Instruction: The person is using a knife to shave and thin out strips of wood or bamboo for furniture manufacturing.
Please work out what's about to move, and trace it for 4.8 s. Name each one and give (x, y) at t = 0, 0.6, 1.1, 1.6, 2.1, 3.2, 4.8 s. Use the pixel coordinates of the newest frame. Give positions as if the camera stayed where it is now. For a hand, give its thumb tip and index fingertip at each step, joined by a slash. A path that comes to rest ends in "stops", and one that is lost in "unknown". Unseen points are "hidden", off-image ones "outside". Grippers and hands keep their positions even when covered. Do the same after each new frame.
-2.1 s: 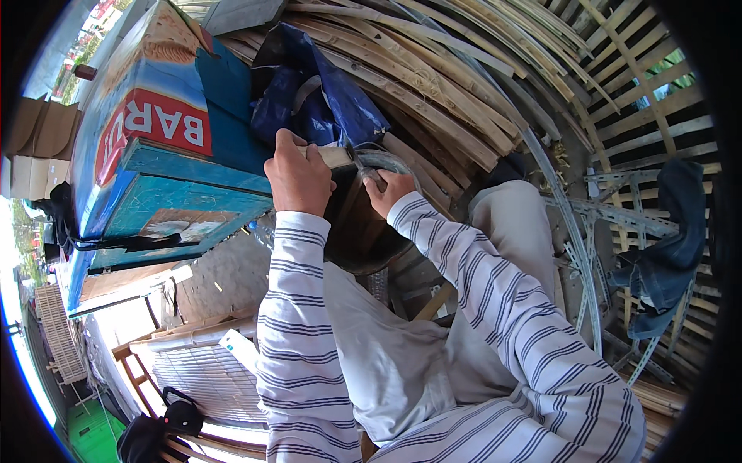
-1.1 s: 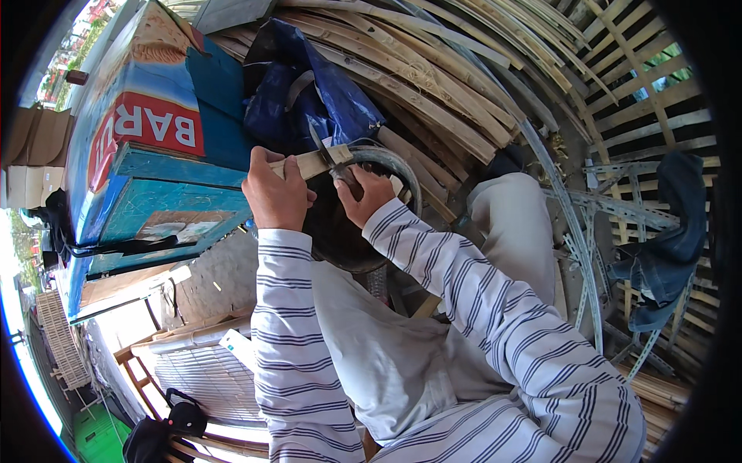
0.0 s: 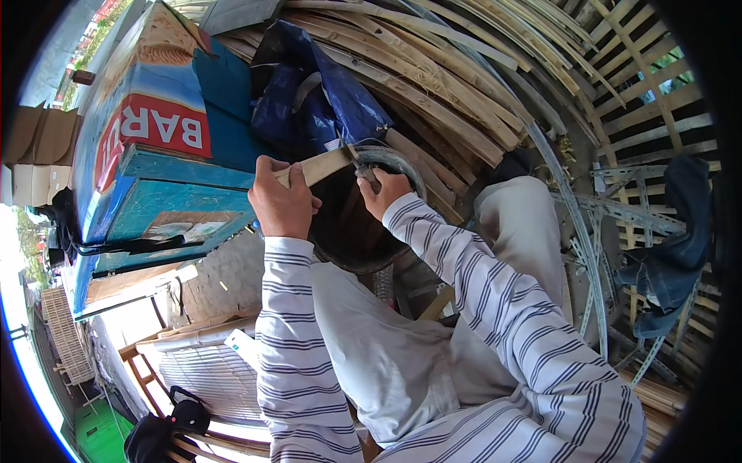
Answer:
curved knife with wooden handle: (357, 163) (359, 163) (356, 165) (347, 170) (362, 167) (350, 163) (342, 161)

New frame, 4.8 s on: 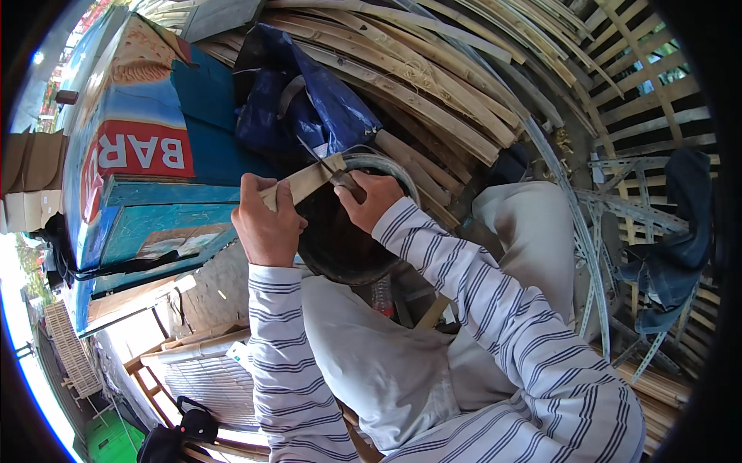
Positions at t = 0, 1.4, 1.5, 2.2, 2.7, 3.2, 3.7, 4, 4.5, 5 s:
short flat bamboo strip: (300, 184) (298, 187) (295, 187) (296, 184) (298, 194) (410, 177) (410, 266) (392, 241) (368, 198) (379, 199)
curved knife with wooden handle: (330, 172) (354, 179) (338, 177) (329, 177) (369, 150) (440, 145) (387, 243) (397, 217) (484, 104) (397, 197)
left hand: (285, 181)/(275, 189) (286, 180)/(276, 187) (283, 179)/(273, 186) (287, 179)/(276, 186) (266, 221)/(261, 227) (396, 245)/(396, 240) (353, 259)/(314, 221) (368, 259)/(358, 248) (378, 225)/(383, 218) (386, 222)/(394, 220)
right hand: (336, 195)/(348, 189) (359, 191)/(371, 179) (349, 196)/(360, 181) (343, 193)/(355, 178) (356, 180)/(377, 178) (412, 190)/(419, 171) (426, 263)/(411, 235) (433, 220)/(427, 196) (487, 104)/(480, 121) (399, 205)/(420, 192)

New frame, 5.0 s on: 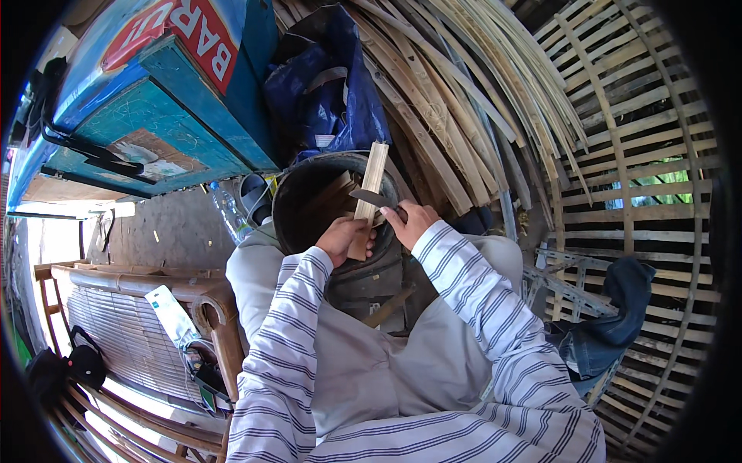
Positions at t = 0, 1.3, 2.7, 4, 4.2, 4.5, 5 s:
curved knife with wooden handle: (385, 205) (389, 213) (399, 179) (430, 172) (397, 190) (377, 222) (382, 177)
left hand: (367, 222)/(373, 224) (369, 227)/(374, 228) (368, 236)/(368, 238) (376, 236)/(376, 243) (369, 224)/(368, 237) (370, 227)/(367, 226) (383, 230)/(377, 241)
right hand: (386, 211)/(404, 209) (385, 215)/(402, 218) (399, 183)/(416, 188) (423, 174)/(439, 185) (394, 191)/(409, 195) (374, 225)/(393, 223) (388, 181)/(402, 188)

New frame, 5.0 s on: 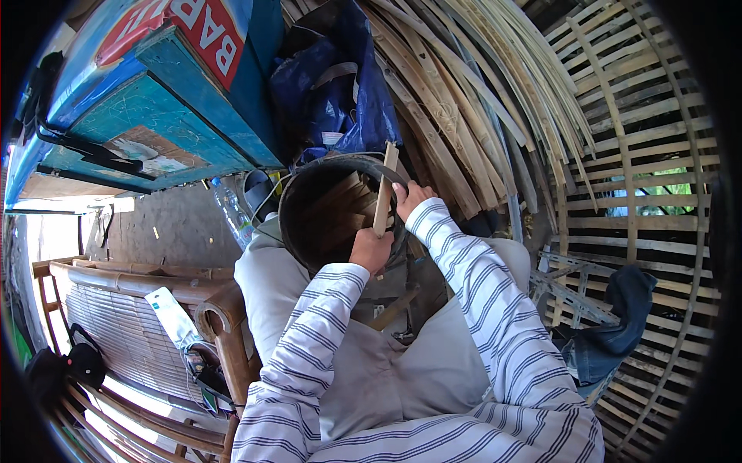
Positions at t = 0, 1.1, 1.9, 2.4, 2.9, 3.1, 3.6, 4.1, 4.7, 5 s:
short flat bamboo strip: (384, 200) (398, 203) (389, 208) (407, 210) (409, 219) (406, 217) (394, 196) (395, 201) (401, 190) (388, 195)
curved knife with wooden handle: (393, 178) (410, 219) (441, 181) (418, 220) (431, 186) (450, 191) (409, 225) (400, 206) (456, 191) (433, 202)
left hand: (393, 234)/(386, 245) (394, 224)/(398, 238) (385, 223)/(392, 238) (399, 231)/(402, 246) (400, 240)/(401, 255) (402, 238)/(402, 254) (389, 222)/(389, 235) (393, 226)/(391, 242) (393, 228)/(379, 228) (378, 234)/(362, 220)
right hand: (400, 183)/(413, 190) (408, 220)/(422, 226) (444, 175)/(437, 196) (415, 221)/(428, 226) (426, 186)/(437, 195) (452, 187)/(454, 206) (409, 226)/(423, 232) (408, 207)/(421, 216) (458, 184)/(444, 201) (442, 196)/(432, 222)

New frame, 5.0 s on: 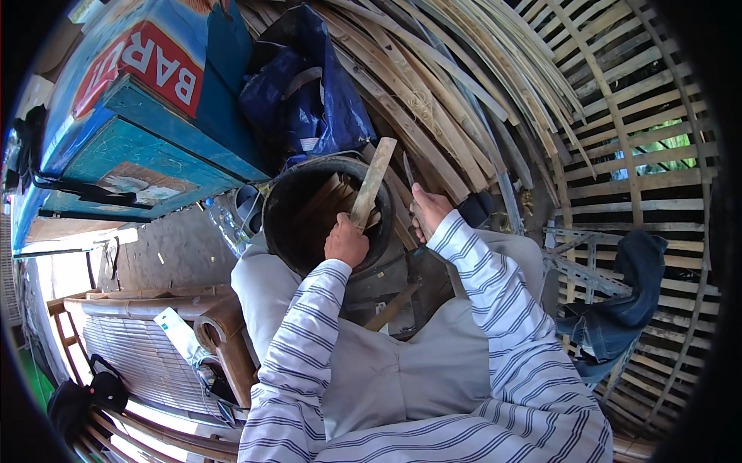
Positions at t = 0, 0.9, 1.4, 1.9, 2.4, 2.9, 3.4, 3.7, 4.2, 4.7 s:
short flat bamboo strip: (369, 191) (377, 195) (373, 194) (373, 194) (376, 191) (373, 188) (389, 224) (370, 201) (373, 202) (378, 203)
curved knife with wooden handle: (413, 191) (407, 189) (415, 186) (409, 189) (387, 219) (382, 216) (423, 179) (402, 192) (389, 196) (426, 165)
left hand: (363, 231)/(346, 220) (378, 225)/(365, 213) (364, 213)/(377, 218) (360, 212)/(372, 220) (362, 216)/(371, 228) (362, 219)/(365, 231) (374, 247)/(379, 256) (369, 221)/(376, 222) (372, 228)/(377, 234) (373, 226)/(379, 232)
right hand: (420, 184)/(415, 211) (402, 180)/(401, 201) (410, 178)/(409, 199) (403, 182)/(406, 202) (385, 222)/(403, 224) (383, 221)/(400, 224) (423, 180)/(438, 189) (402, 194)/(420, 200) (389, 202)/(403, 210) (428, 162)/(424, 184)

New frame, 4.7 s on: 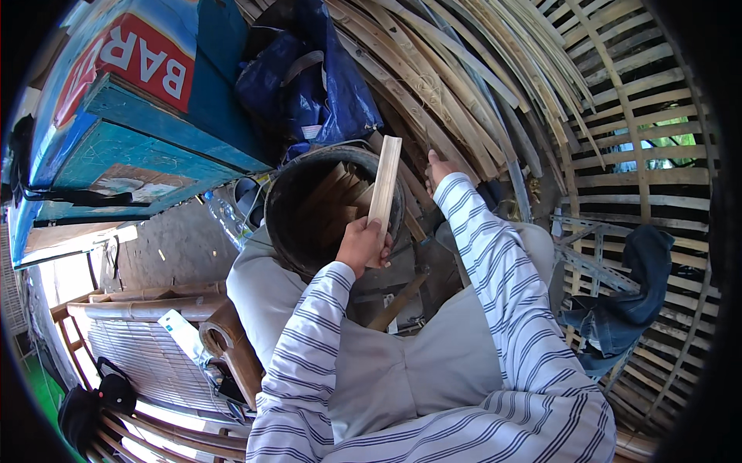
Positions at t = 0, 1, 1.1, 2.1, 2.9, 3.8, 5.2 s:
curved knife with wooden handle: (430, 154) (436, 163) (434, 165) (393, 173) (437, 159) (402, 182) (429, 175)
left hand: (378, 221)/(384, 227) (372, 226)/(372, 235) (369, 224)/(367, 232) (369, 215)/(365, 223) (378, 219)/(381, 225) (379, 219)/(386, 226) (363, 225)/(359, 228)
right hand: (432, 151)/(429, 174) (430, 162)/(443, 172) (429, 163)/(443, 172) (391, 179)/(407, 183) (437, 149)/(436, 161) (401, 186)/(416, 193) (430, 160)/(418, 183)

